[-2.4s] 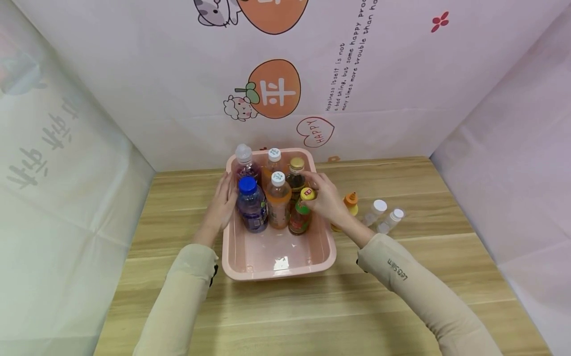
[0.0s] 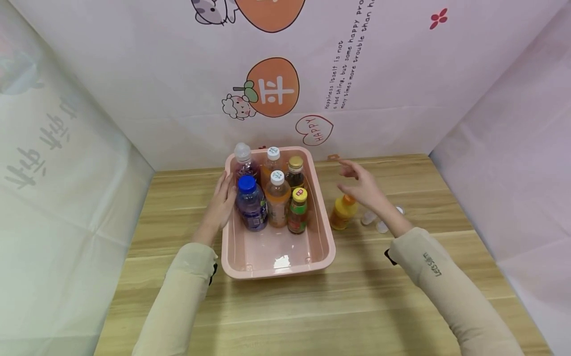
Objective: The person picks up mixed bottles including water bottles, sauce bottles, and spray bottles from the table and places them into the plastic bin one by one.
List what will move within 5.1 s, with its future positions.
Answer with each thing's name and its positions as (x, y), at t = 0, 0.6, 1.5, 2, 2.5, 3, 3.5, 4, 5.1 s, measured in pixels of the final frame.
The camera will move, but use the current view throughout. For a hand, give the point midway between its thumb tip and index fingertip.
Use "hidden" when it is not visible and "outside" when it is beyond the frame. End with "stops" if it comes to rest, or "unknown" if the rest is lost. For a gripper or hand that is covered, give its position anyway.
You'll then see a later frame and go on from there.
yellow squeeze bottle with orange nozzle: (343, 213) (343, 213) (342, 211) (342, 210) (342, 212) (342, 210) (344, 194) (344, 180) (297, 198)
right hand: (345, 173) (350, 184) (352, 191) (353, 189) (353, 189) (353, 185) (359, 165) (366, 146) (306, 164)

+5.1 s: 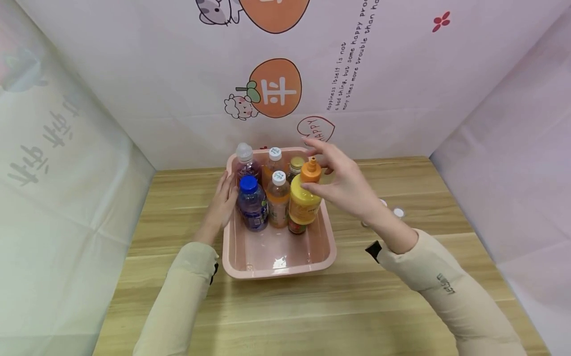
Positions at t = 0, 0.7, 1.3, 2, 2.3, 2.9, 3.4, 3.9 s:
yellow squeeze bottle with orange nozzle: (305, 198) (275, 215) (264, 224) (260, 229) (259, 231) (255, 235) stops
right hand: (309, 165) (269, 197) (258, 208) (253, 214) (252, 217) (247, 221) stops

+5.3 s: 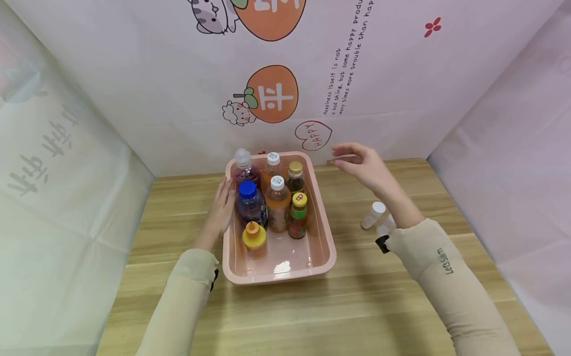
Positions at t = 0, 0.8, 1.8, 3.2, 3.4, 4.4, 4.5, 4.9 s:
clear bottle with wide white cap: (373, 216) (373, 216) (372, 215) (376, 189) (371, 184) (339, 173) (331, 175) (306, 187)
right hand: (339, 156) (378, 184) (377, 203) (387, 171) (385, 165) (348, 149) (342, 151) (310, 164)

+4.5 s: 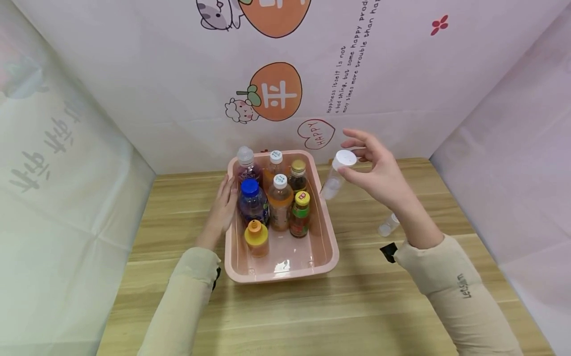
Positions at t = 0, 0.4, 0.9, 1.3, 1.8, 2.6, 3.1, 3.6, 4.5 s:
clear bottle with wide white cap: (337, 174) (312, 186) (288, 207) (282, 217) (281, 221) (277, 226) (275, 231) (276, 235) (277, 237)
right hand: (346, 150) (315, 163) (285, 189) (278, 201) (277, 210) (275, 216) (275, 226) stops

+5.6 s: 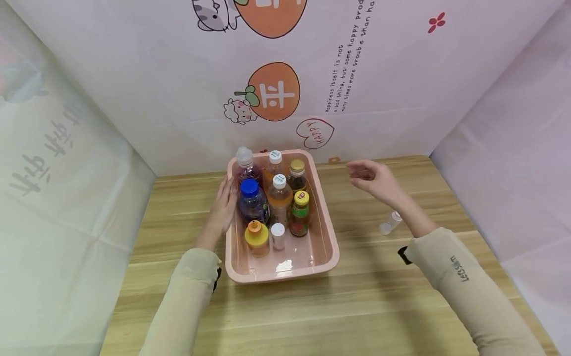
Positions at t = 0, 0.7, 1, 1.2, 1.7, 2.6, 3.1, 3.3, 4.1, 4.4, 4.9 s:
slim clear bottle with small white cap: (391, 222) (391, 222) (391, 222) (391, 222) (391, 221) (389, 208) (384, 185) (376, 179) (331, 185) (312, 198) (297, 219)
right hand: (355, 173) (387, 189) (391, 197) (393, 201) (397, 208) (401, 190) (398, 161) (389, 156) (337, 163) (317, 179) (296, 204)

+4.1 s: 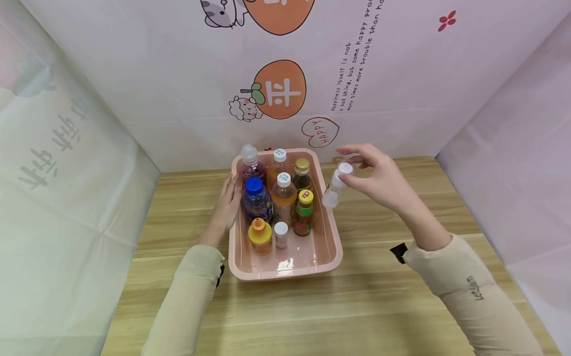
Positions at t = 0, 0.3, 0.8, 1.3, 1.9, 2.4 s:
slim clear bottle with small white cap: (337, 185) (317, 198) (302, 219) (300, 232) stops
right hand: (343, 163) (322, 178) (301, 203) (298, 221) (297, 227) (298, 226)

